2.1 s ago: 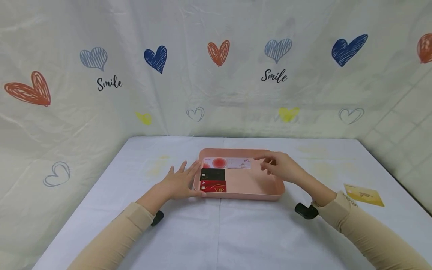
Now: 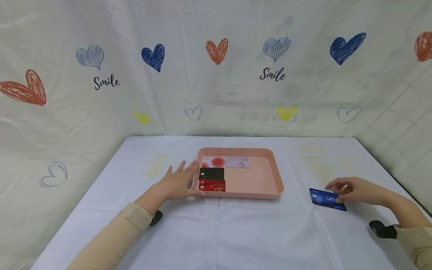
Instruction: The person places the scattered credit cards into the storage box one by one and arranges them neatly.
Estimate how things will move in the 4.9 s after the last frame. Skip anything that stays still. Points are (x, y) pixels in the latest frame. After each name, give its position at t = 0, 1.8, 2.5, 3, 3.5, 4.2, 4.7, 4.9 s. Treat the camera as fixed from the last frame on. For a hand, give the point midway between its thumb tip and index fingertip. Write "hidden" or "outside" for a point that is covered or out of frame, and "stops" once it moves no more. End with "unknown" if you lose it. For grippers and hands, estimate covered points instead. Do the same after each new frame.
blue VIP card: (328, 200) hidden (328, 189) (329, 179) (327, 166) (314, 161) (304, 159) (300, 159)

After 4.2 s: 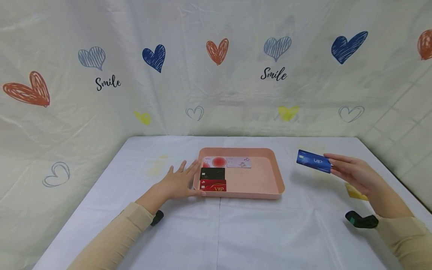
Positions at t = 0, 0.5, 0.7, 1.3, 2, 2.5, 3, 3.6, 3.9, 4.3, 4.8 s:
blue VIP card: (314, 161) (304, 159) (300, 159) (288, 161) (275, 162) (265, 162) (257, 162) (249, 163) (244, 163) (240, 166) (239, 169)
right hand: (336, 159) (325, 156) (320, 156) (308, 158) (293, 158) (282, 158) (273, 158) (264, 159) (258, 159) (253, 161) (253, 162)

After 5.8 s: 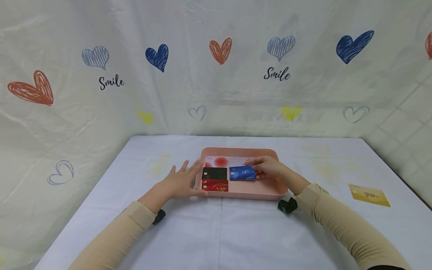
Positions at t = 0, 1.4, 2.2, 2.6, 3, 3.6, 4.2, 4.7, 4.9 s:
right hand: (254, 166) (253, 175) (253, 176) (253, 176) (253, 176) (252, 175) (262, 168) (278, 165) (288, 164)

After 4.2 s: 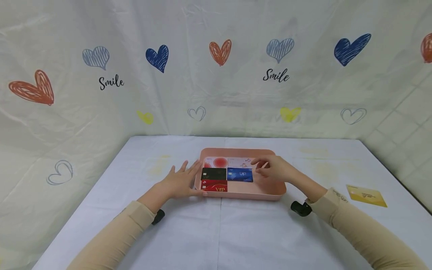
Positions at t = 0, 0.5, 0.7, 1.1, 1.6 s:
right hand: (261, 168) (277, 166) (286, 165) (301, 163) (322, 164)

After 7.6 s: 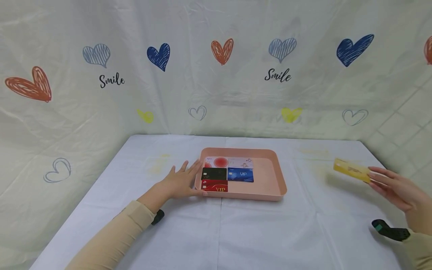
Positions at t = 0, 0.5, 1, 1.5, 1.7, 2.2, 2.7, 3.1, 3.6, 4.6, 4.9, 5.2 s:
gold VIP card: (353, 171) (344, 164) (334, 157) (319, 155) (312, 155) (295, 157) (280, 160) (271, 163) (260, 167) (243, 179) (242, 184) (242, 185)

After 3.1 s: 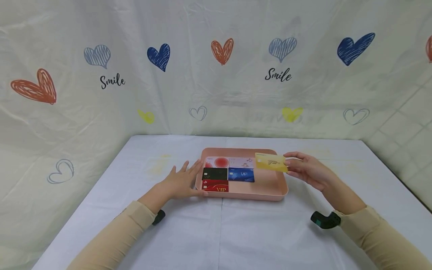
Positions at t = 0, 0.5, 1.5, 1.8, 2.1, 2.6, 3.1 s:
gold VIP card: (271, 163) (260, 167) (244, 179) (243, 183) stops
right hand: (292, 159) (279, 163) (258, 176) (257, 179) (256, 181) (257, 187) (257, 187)

